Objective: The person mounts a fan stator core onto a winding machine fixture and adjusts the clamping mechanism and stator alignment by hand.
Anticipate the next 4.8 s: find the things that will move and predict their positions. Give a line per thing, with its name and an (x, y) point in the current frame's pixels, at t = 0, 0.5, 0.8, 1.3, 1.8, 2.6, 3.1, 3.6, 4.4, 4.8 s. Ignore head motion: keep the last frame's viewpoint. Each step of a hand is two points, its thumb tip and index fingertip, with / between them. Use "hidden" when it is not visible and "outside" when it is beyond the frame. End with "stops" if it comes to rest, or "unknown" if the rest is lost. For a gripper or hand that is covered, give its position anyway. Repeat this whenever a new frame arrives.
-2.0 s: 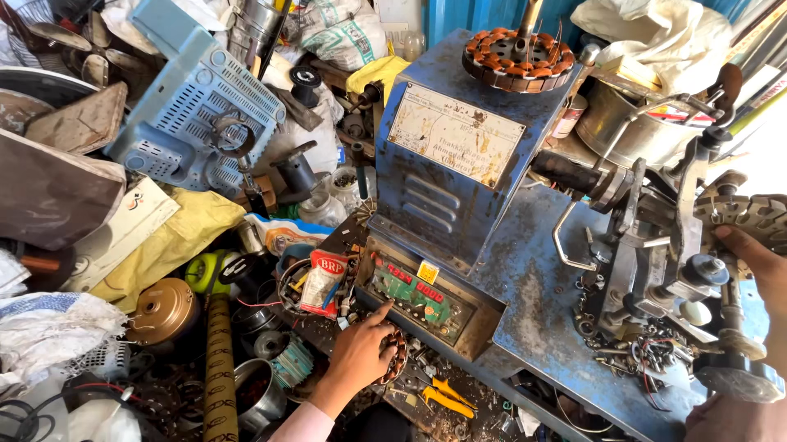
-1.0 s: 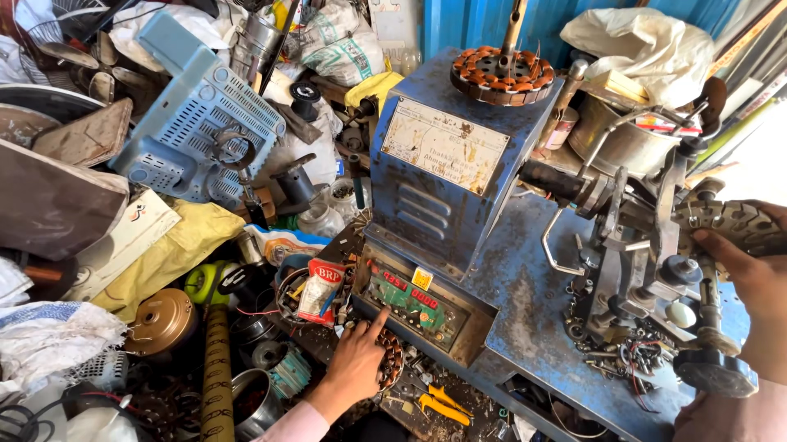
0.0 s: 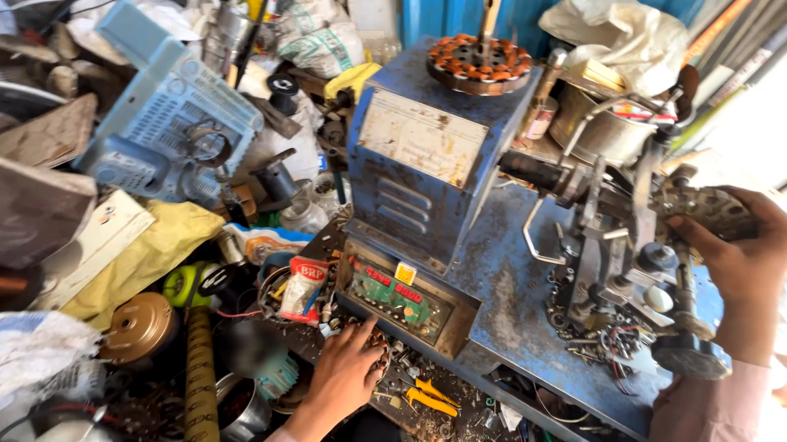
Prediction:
bare grey slotted stator core: (706, 215) (731, 235) (765, 254) (738, 285) (724, 308) (729, 303) (730, 305) (742, 309) (744, 312) (738, 322)
bent metal winding flyer arm: (547, 194) (547, 194) (547, 194) (547, 194) (547, 194) (547, 194) (522, 248) (720, 140) (536, 239) (536, 239)
left hand: (376, 374)/(379, 350) (370, 326)/(368, 310) (408, 345)/(412, 336) (546, 301)/(534, 301) (677, 404)/(613, 357) (474, 319)/(466, 331) (464, 290)/(471, 308) (765, 178)/(779, 149) (632, 346)/(627, 345) (568, 389)/(587, 361)
right hand: (683, 228)/(716, 212) (701, 240)/(742, 206) (741, 255)/(786, 231) (715, 296)/(762, 275) (705, 316)/(755, 298) (709, 317)/(756, 305) (707, 313)/(767, 305) (719, 317)/(778, 312) (722, 319)/(779, 312) (710, 325)/(769, 322)

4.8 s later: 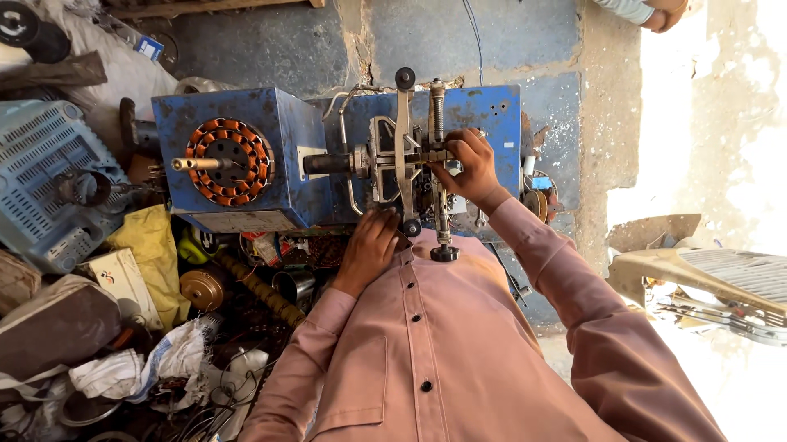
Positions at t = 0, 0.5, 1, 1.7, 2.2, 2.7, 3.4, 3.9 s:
left hand: (396, 236)/(398, 215) (349, 235)/(359, 234) (350, 230)/(356, 232) (188, 235)/(200, 218) (169, 187)/(188, 173) (174, 184)/(188, 173) (172, 187)/(184, 178) (174, 183)/(181, 179)

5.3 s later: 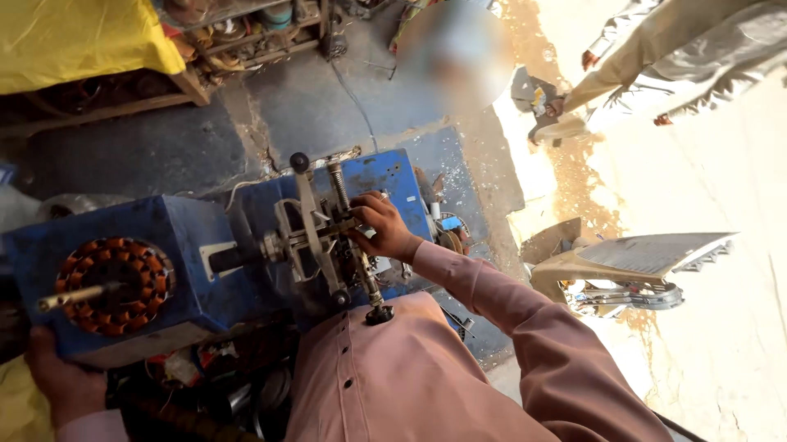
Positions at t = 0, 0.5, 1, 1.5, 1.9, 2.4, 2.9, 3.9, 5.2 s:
bare grey slotted stator core: (348, 226) (352, 217) (343, 207) (352, 210) (354, 221) (353, 221) stops
left hand: (41, 327)/(50, 302) (54, 332)/(60, 322) (67, 338)/(80, 326) (64, 322)/(71, 308) (62, 309)/(71, 309) (59, 308)/(78, 296) (61, 312)/(78, 301) (57, 311)/(75, 304) (83, 302)/(107, 296)
right hand: (350, 230)/(352, 214) (353, 222)/(358, 204) (348, 210)/(351, 195) (355, 215)/(358, 197) (358, 226)/(365, 211) (357, 226)/(364, 210) (357, 225)/(363, 209) (355, 225)/(363, 211) (356, 220)/(356, 206)

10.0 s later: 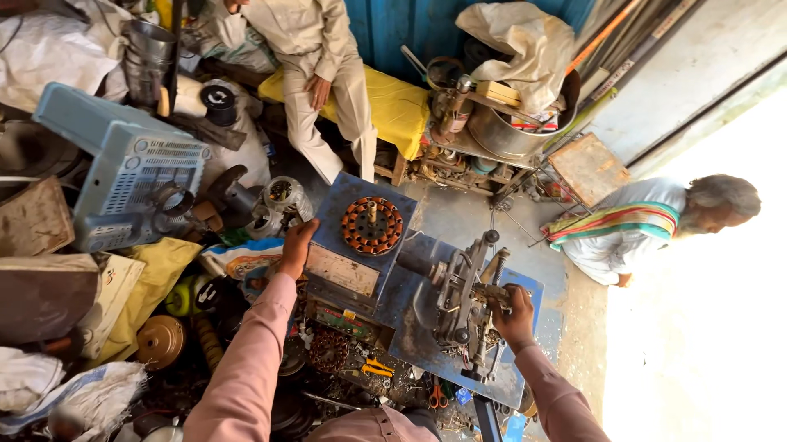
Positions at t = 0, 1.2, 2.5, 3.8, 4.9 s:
left hand: (314, 223)/(320, 222) (306, 219)/(308, 221) (293, 222)/(284, 220) (473, 296)/(476, 296) (473, 284)/(480, 267)
right hand: (492, 297)/(503, 290) (488, 295)/(501, 288) (464, 317)/(498, 312) (524, 319)/(513, 309) (521, 317)/(515, 312)

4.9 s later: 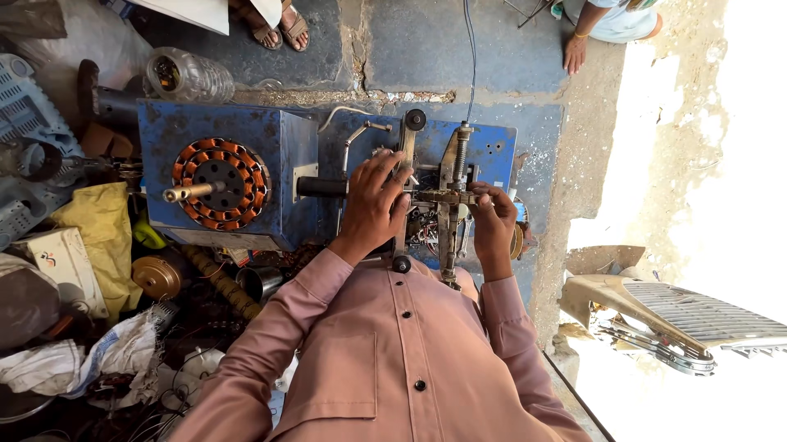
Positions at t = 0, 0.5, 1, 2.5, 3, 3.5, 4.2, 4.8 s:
bare grey slotted stator core: (449, 196) (447, 204) (452, 206) (466, 210) (455, 195) (450, 190) stops
left hand: (406, 195)/(409, 170) (374, 158)/(382, 141) (407, 203)/(431, 187) (430, 211)/(445, 204) (442, 233)/(451, 229) (448, 222)/(455, 213) (448, 221)/(452, 213) (446, 226)/(451, 221)
right hand: (485, 197)/(479, 190) (480, 201)/(475, 192) (486, 200)/(481, 196) (483, 225)/(504, 209) (474, 193)/(471, 186) (477, 197)/(468, 186) (475, 194)/(461, 187) (489, 183)/(491, 183)

